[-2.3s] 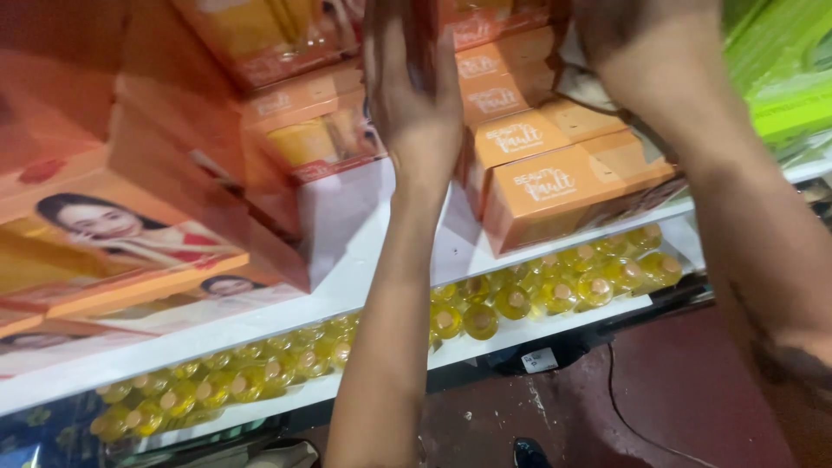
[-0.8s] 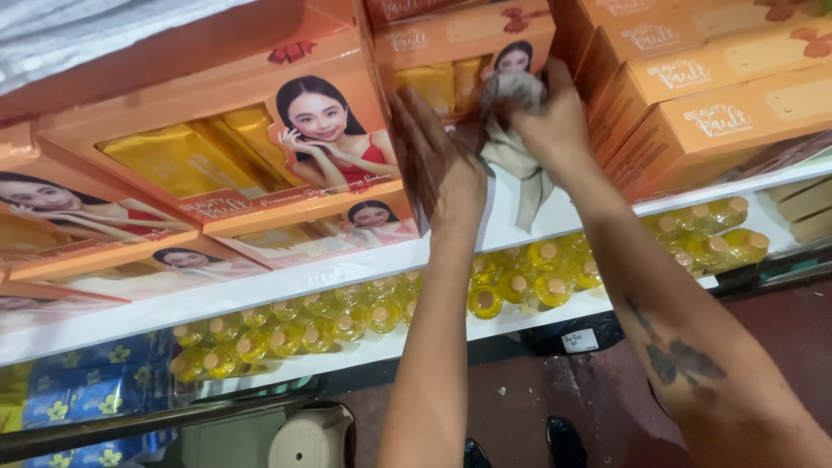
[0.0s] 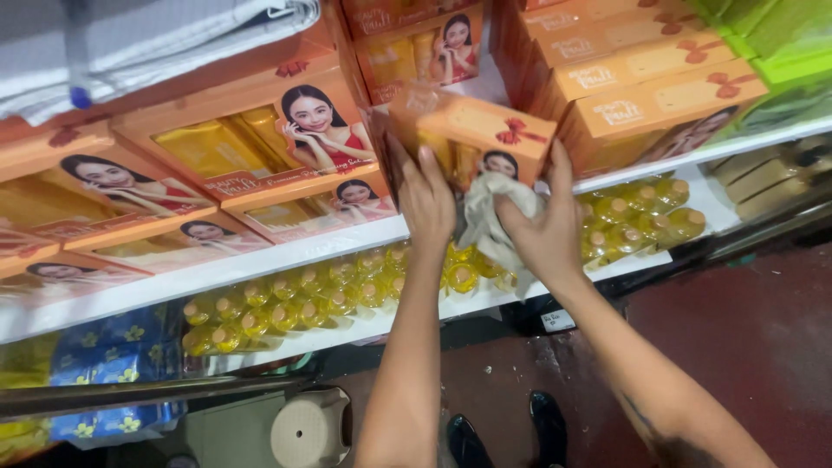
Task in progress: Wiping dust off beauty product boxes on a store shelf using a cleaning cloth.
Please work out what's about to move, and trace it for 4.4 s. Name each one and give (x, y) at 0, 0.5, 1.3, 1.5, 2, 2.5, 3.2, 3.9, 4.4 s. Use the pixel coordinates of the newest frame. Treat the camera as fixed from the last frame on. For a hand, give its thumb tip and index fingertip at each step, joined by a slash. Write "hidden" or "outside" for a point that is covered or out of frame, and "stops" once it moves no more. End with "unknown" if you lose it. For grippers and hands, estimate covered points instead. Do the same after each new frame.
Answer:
off-white cleaning cloth: (494, 221) (634, 321) (569, 295) (596, 297) (572, 282) (601, 285) (606, 276) (683, 322) (619, 281)
orange Beauty Vault box: (468, 146) (540, 281) (521, 310) (519, 304) (519, 298) (531, 297) (550, 303) (554, 254) (577, 242)
left hand: (424, 151)/(389, 134) (470, 276)/(469, 264) (463, 306)/(470, 294) (459, 295)/(471, 286) (460, 290)/(479, 282) (473, 280)/(491, 278) (484, 285)/(497, 280) (467, 266)/(501, 253) (497, 254)/(510, 246)
right hand: (503, 194)/(556, 130) (633, 278)/(613, 242) (567, 312)/(566, 271) (600, 298)/(596, 255) (564, 299)/(560, 258) (591, 295)/(584, 257) (617, 264)/(624, 233) (718, 284)/(675, 275) (565, 321)/(561, 274)

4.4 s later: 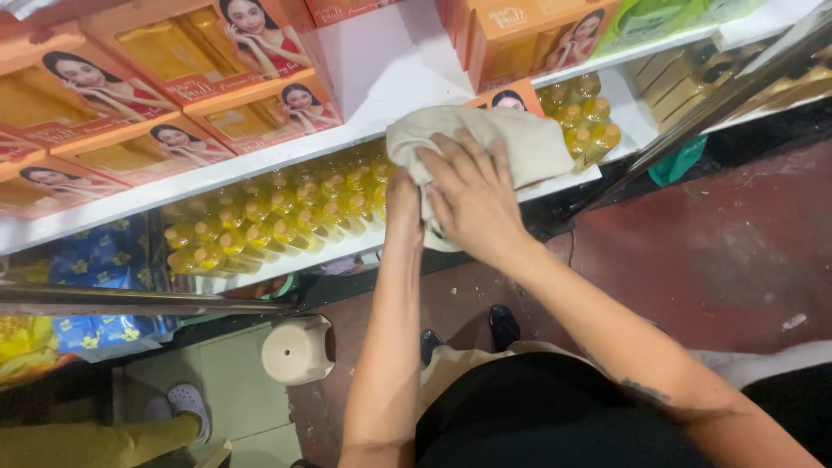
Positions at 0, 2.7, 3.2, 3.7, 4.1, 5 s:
off-white cleaning cloth: (474, 149) outside (406, 14) (398, 1) (397, 22) (533, 232)
orange Beauty Vault box: (474, 140) outside stops
orange Beauty Vault box: hidden hidden hidden outside outside (445, 161)
left hand: (404, 153)/(422, 151) outside outside outside outside (371, 171)/(402, 163)
right hand: (439, 189)/(428, 146) outside outside outside outside (558, 178)/(544, 167)

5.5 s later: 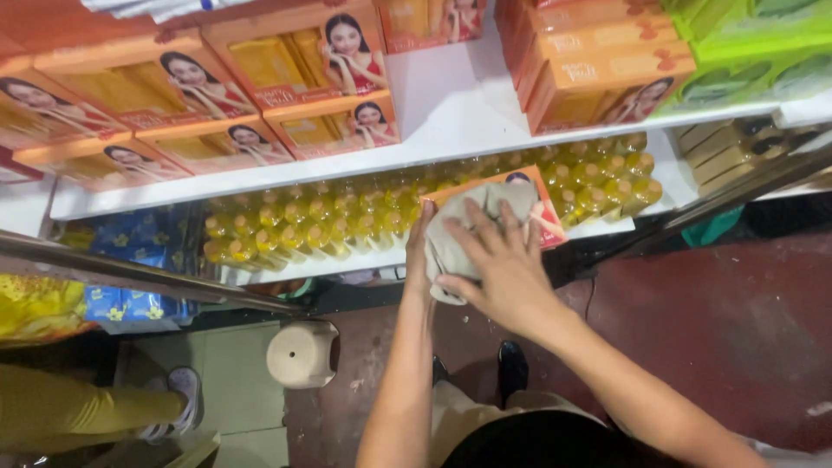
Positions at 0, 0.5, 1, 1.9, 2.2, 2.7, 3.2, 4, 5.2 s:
off-white cleaning cloth: (471, 231) (525, 205) (464, 217) (464, 215) (518, 191) (529, 258) (680, 141) (694, 16) (474, 73)
orange Beauty Vault box: (494, 221) (484, 226) (514, 223) (502, 223) (479, 223) (501, 192) (554, 88) outside (629, 5)
left hand: (425, 206)/(452, 202) (431, 205)/(442, 207) (444, 213)/(458, 205) (438, 204)/(458, 203) (427, 201)/(437, 200) (432, 185)/(458, 183) (525, 101)/(492, 78) outside (445, 66)/(416, 28)
right hand: (445, 277)/(455, 219) (537, 209)/(525, 181) (463, 237)/(447, 207) (457, 241)/(455, 193) (497, 209)/(495, 175) (557, 203)/(527, 193) (659, 129)/(684, 82) (678, 32)/outside (466, 78)/(493, 15)

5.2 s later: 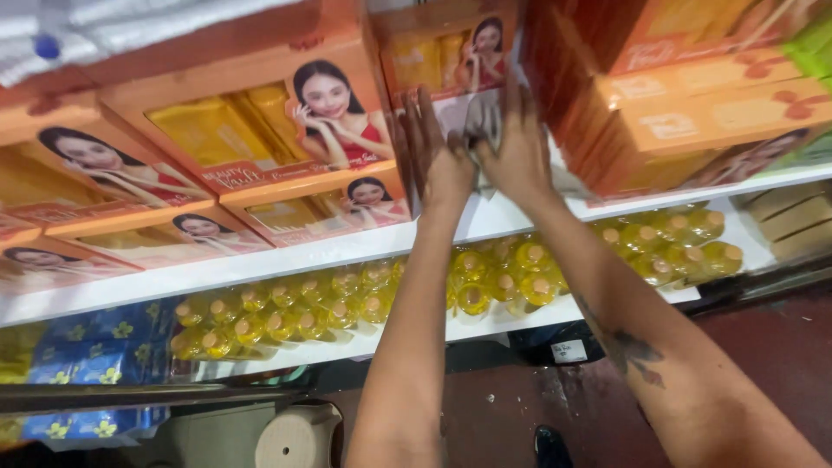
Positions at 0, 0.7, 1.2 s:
off-white cleaning cloth: (491, 137) (490, 105) (500, 128)
orange Beauty Vault box: (446, 55) (460, 62) (473, 79)
right hand: (481, 141)/(515, 69) (475, 102)/(518, 47) (487, 119)/(526, 95)

